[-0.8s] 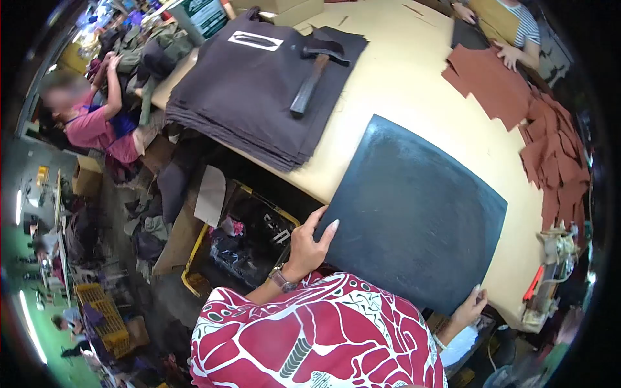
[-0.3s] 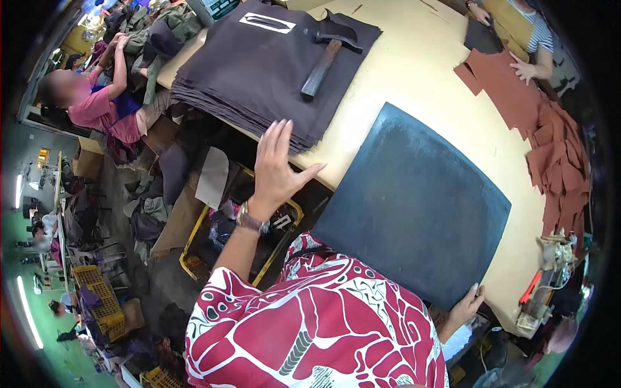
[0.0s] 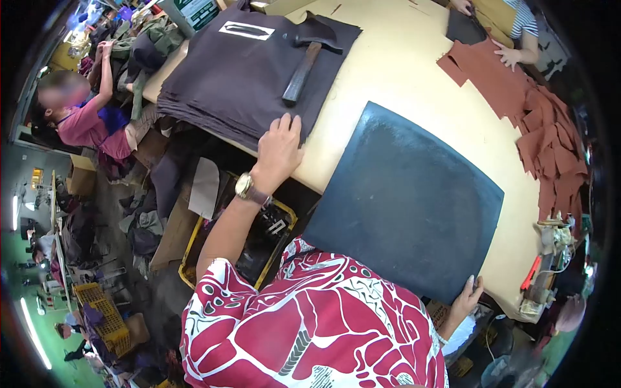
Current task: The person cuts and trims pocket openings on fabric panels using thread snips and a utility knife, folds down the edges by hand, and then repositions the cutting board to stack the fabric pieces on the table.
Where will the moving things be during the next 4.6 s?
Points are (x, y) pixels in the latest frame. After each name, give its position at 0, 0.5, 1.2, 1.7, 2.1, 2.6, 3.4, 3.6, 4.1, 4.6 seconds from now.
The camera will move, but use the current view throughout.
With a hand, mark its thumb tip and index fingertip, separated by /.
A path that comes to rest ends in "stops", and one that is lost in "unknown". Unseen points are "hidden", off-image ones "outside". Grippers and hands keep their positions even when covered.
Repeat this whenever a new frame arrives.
dark teal cutting board: (408, 202) (422, 191) (428, 158) stops
stack of dark fabric panels: (252, 78) (252, 78) (252, 78) (249, 78) (253, 79) (244, 74) (263, 97) (267, 96) (262, 102) (287, 107)
wooden-handled hammer: (308, 61) (308, 61) (308, 61) (308, 61) (308, 61) (302, 64) (318, 81) (320, 83) (320, 83) (345, 76)
left hand: (303, 151)/(297, 119) (337, 212)/(345, 197) (290, 133)/(289, 119) (287, 117)/(278, 104) (286, 130)/(284, 111) (264, 125)/(272, 100) (200, 55)/(181, 66) (199, 55)/(181, 69) (192, 71)/(188, 84) (203, 91)/(198, 94)
right hand: (473, 279)/(480, 276) (478, 287)/(478, 275) (400, 141)/(398, 130) (346, 86)/(334, 109) (348, 92)/(335, 109) (332, 41)/(311, 54) (313, 65)/(314, 75) (313, 66)/(315, 76) (320, 65)/(318, 74) (344, 54)/(347, 63)

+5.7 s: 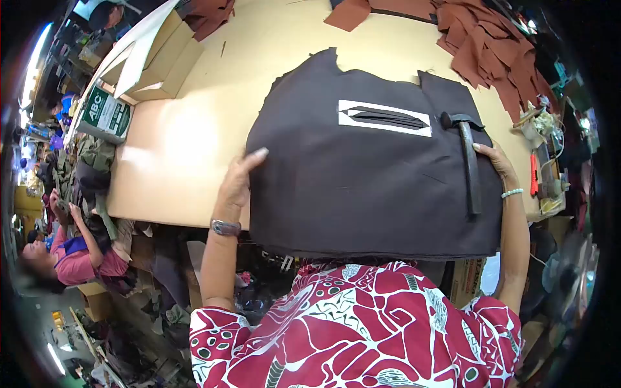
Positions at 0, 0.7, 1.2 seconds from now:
dark fabric strip: hidden (362, 53) (506, 136)
left hand: (263, 150)/(260, 141) (391, 43)/(386, 47) (387, 47)/(381, 44)
right hand: (476, 146)/(478, 131) (474, 117)/(494, 87) (516, 107)/(515, 102)

